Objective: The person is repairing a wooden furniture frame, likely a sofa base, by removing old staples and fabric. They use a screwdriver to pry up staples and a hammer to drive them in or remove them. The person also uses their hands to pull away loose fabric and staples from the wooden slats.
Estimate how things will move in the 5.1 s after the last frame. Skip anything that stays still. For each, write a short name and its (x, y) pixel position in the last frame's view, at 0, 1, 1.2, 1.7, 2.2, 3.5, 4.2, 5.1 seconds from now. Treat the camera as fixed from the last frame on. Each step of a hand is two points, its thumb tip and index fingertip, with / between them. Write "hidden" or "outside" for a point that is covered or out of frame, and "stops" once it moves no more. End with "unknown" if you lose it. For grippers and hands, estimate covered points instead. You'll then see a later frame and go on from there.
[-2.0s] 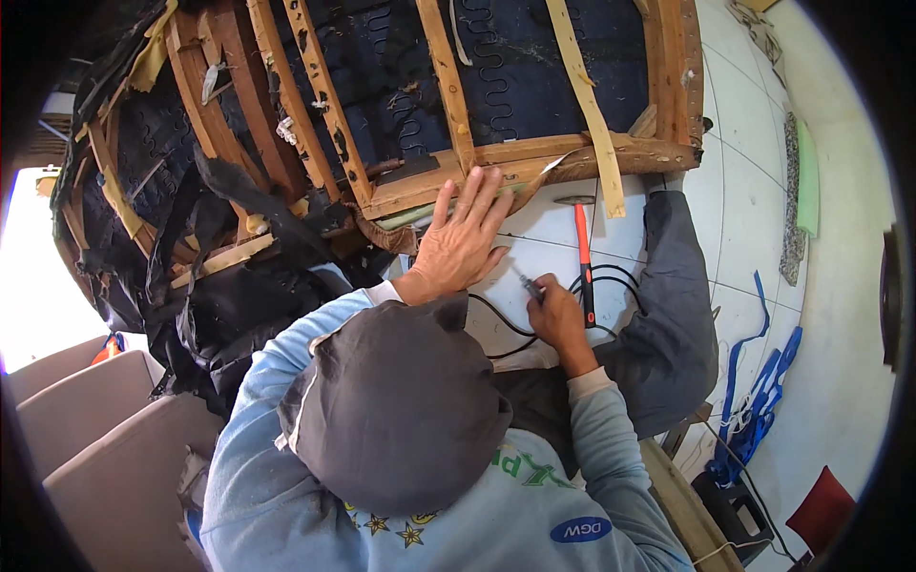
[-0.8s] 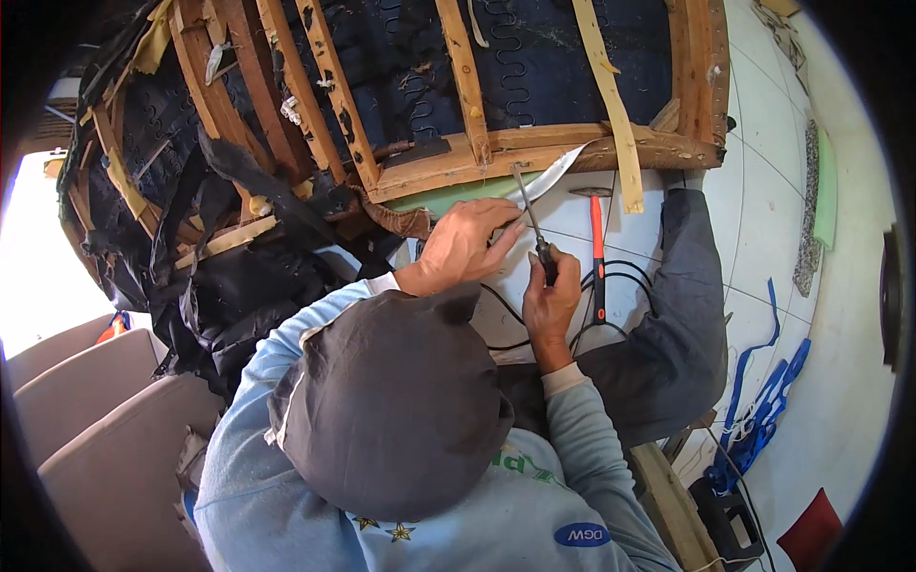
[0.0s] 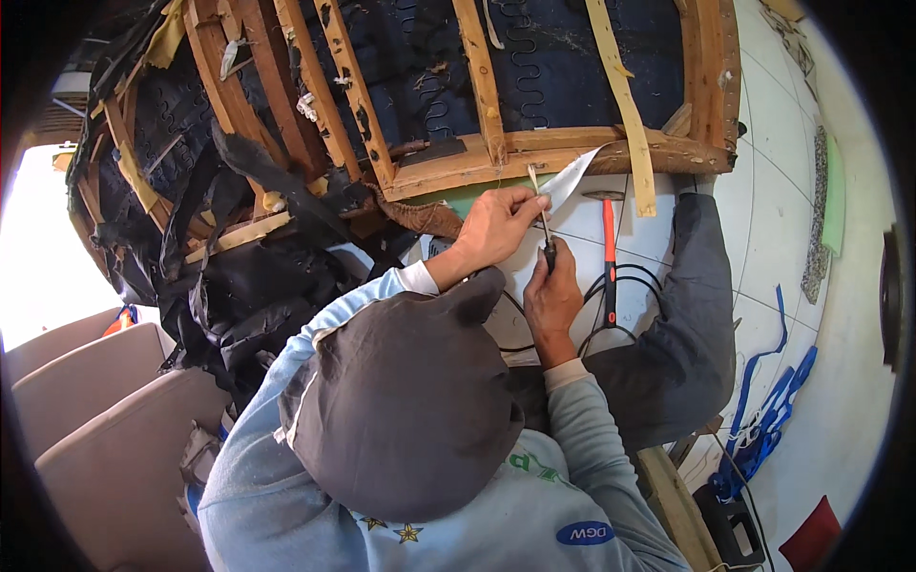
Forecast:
black-handled screwdriver: (547, 235) (544, 243) (549, 241) (538, 246) (554, 237) (553, 247) (550, 240) (531, 247)
right hand: (541, 257)/(555, 238) (531, 268)/(545, 248) (541, 265)/(555, 245) (533, 261)/(528, 253) (564, 247)/(553, 262) (543, 263)/(557, 274) (539, 250)/(546, 262) (541, 243)/(509, 262)

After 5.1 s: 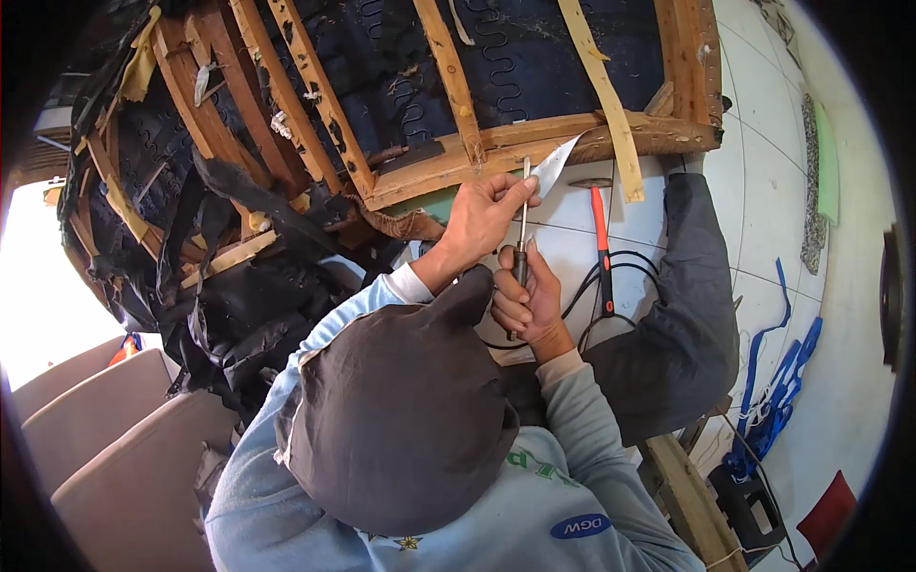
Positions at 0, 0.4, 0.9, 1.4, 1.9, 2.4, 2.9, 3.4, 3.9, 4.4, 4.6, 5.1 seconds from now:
black-handled screwdriver: (521, 243) (528, 243) (535, 240) (537, 249) (543, 246) (531, 240) (527, 235) (525, 236) (524, 242) (529, 241) (522, 240) (539, 238)
left hand: (532, 183)/(531, 196) (542, 186)/(536, 200) (548, 186)/(538, 200) (527, 172)/(535, 195) (500, 155)/(526, 188) (513, 177)/(527, 184) (521, 183)/(530, 180) stops
right hand: (532, 239)/(500, 261) (527, 253)/(515, 267) (551, 246)/(519, 279) (555, 255)/(529, 289) (560, 256)/(538, 281) (543, 251)/(529, 272) (537, 247)/(522, 264) (537, 245)/(517, 266) (536, 249)/(513, 281) (540, 248)/(517, 281) (534, 254)/(515, 284) (528, 265)/(547, 266)

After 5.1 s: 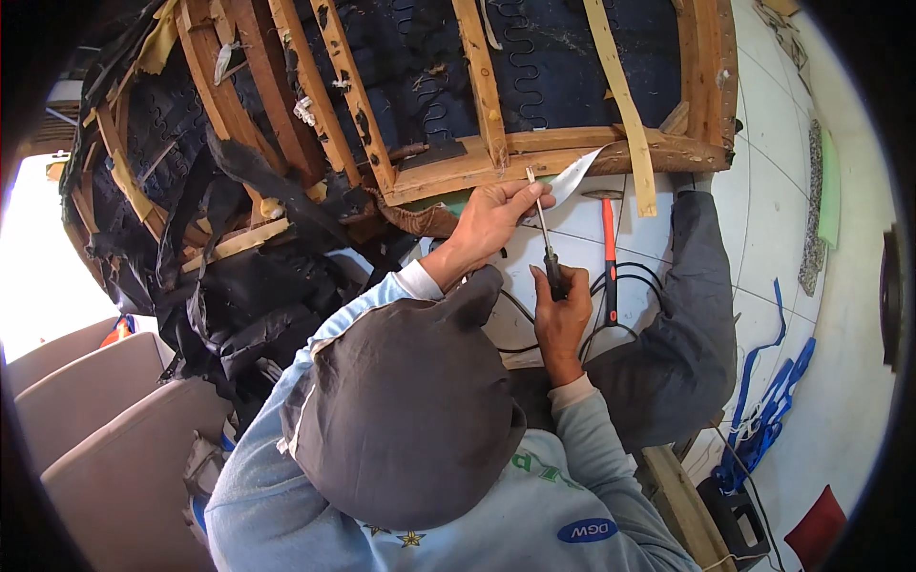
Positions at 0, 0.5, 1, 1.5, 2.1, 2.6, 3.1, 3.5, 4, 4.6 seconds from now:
orange-handled hammer: (610, 253) (610, 253) (610, 253) (610, 253) (610, 253) (605, 250) (590, 252) (579, 252) (587, 274) (562, 233)
brown upholstery fabric with white backing: (568, 180) (567, 181) (566, 180) (567, 180) (566, 179) (556, 183) (547, 189) (545, 192) (544, 195) (532, 202)
left hand: (537, 185)/(548, 194) (539, 183)/(545, 202) (532, 181)/(545, 195) (533, 183)/(544, 198) (523, 176)/(544, 194) (525, 185)/(528, 213) (513, 185)/(521, 223) (491, 186)/(511, 231) (490, 186)/(511, 232) (463, 182)/(506, 228)
right hand: (536, 271)/(554, 273) (552, 264)/(530, 282) (532, 275)/(544, 264) (528, 275)/(540, 263) (542, 270)/(558, 242) (593, 262)/(612, 253) (564, 272)/(585, 254) (568, 274)/(567, 271) (555, 269)/(545, 267) (536, 241)/(536, 240)

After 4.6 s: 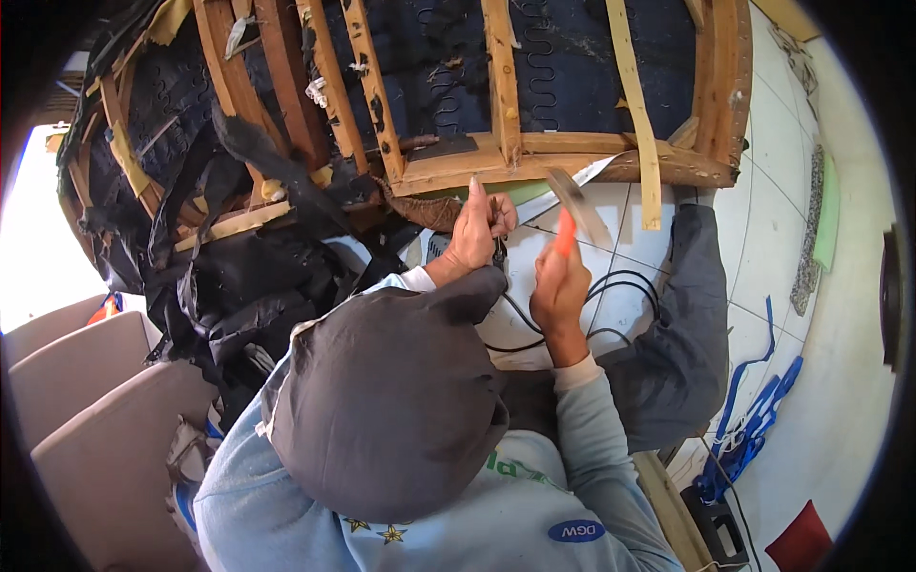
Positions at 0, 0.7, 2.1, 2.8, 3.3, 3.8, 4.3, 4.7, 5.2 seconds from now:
orange-handled hammer: (567, 237) (534, 221) (493, 248) (571, 229) (587, 229) (597, 262) (595, 252) (577, 231) (603, 285)
brown upholstery fabric with white backing: (538, 204) (555, 192) (546, 201) (552, 198) (562, 195) (567, 188) (562, 190) (554, 190) (544, 197)
left hand: (471, 179)/(510, 228) (460, 186)/(507, 234) (454, 199)/(490, 222) (520, 170)/(521, 208) (543, 170)/(532, 204) (547, 198)/(526, 209) (540, 210)/(521, 211) (547, 217)/(527, 215) (550, 253)/(539, 246)
right hand: (540, 243)/(539, 242) (528, 236)/(533, 238) (485, 240)/(505, 239) (567, 239)/(556, 254) (578, 237)/(561, 254) (578, 246)/(565, 256) (570, 243)/(560, 247) (574, 235)/(566, 240) (590, 267)/(581, 275)

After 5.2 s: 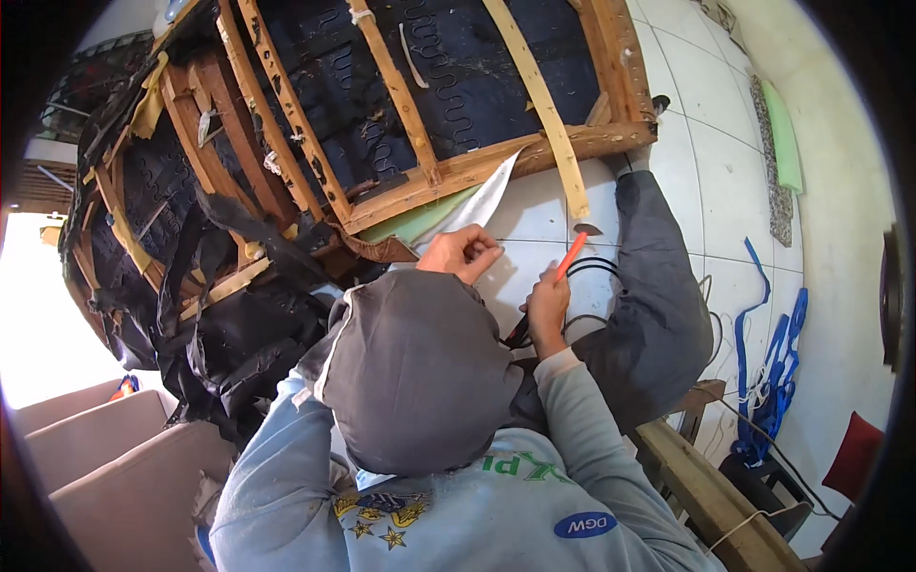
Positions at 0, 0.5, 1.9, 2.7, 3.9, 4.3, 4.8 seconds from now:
wooden sofa frame: (372, 129) (359, 126) (320, 153) (328, 151) stops
brown upholstery fabric with white backing: (478, 204) (468, 211) (468, 211) (413, 219) (438, 200) (437, 204) (467, 212)
left hand: (498, 253)/(489, 250) (463, 160)/(440, 118) (378, 193)/(358, 166) (407, 233)/(400, 238) (426, 215)/(414, 204) (436, 226)/(427, 222) (438, 264)/(429, 260)
right hand: (551, 262)/(547, 273) (628, 163)/(628, 162) (586, 171)/(612, 154) (408, 207)/(419, 245) (455, 184)/(453, 211) (440, 184)/(453, 221) (456, 227)/(468, 254)

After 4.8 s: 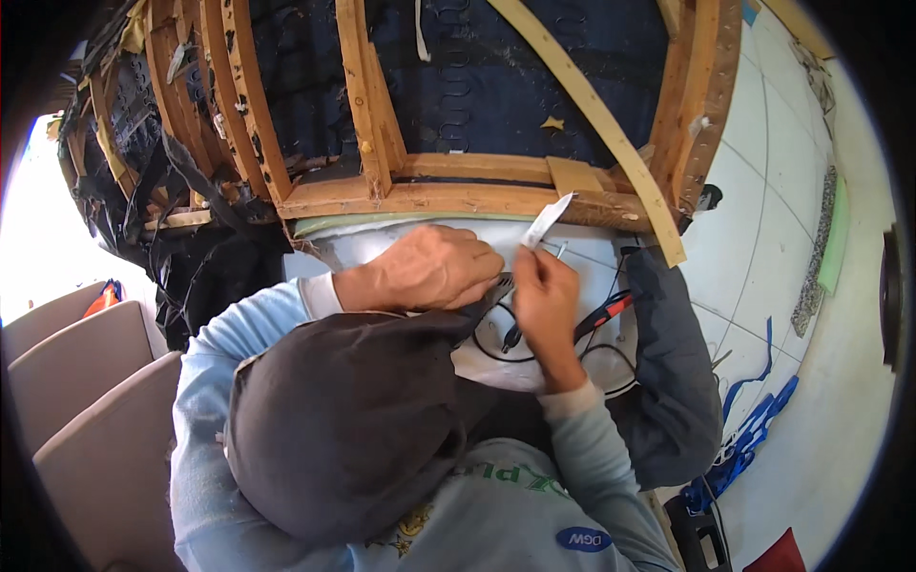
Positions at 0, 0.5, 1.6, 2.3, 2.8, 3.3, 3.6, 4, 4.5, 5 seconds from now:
long tan strip: (590, 106) (590, 106) (590, 106) (590, 106) (592, 112) (845, 299) (787, 252) (756, 232) stops
brown upholstery fabric with white backing: (541, 226) (533, 206) (571, 221) (590, 228) (619, 224) (617, 221) (624, 223) (630, 217) (640, 250) (645, 236)
left hand: (488, 274)/(479, 265) (520, 223)/(508, 195) (548, 243)/(547, 211) (556, 260)/(552, 250) (584, 249)/(575, 223) (585, 249)/(578, 224) (594, 233)/(587, 208) (596, 239)/(596, 227) (575, 291)/(571, 284) (609, 267)/(603, 248)
right hand: (518, 233)/(521, 264) (553, 180)/(543, 227) (566, 219)/(567, 251) (585, 235)/(581, 254) (662, 235)/(700, 217) (769, 320)/(761, 308) (752, 297)/(767, 310) (608, 199)/(601, 238) (609, 267)/(600, 293) (648, 206)/(632, 237)

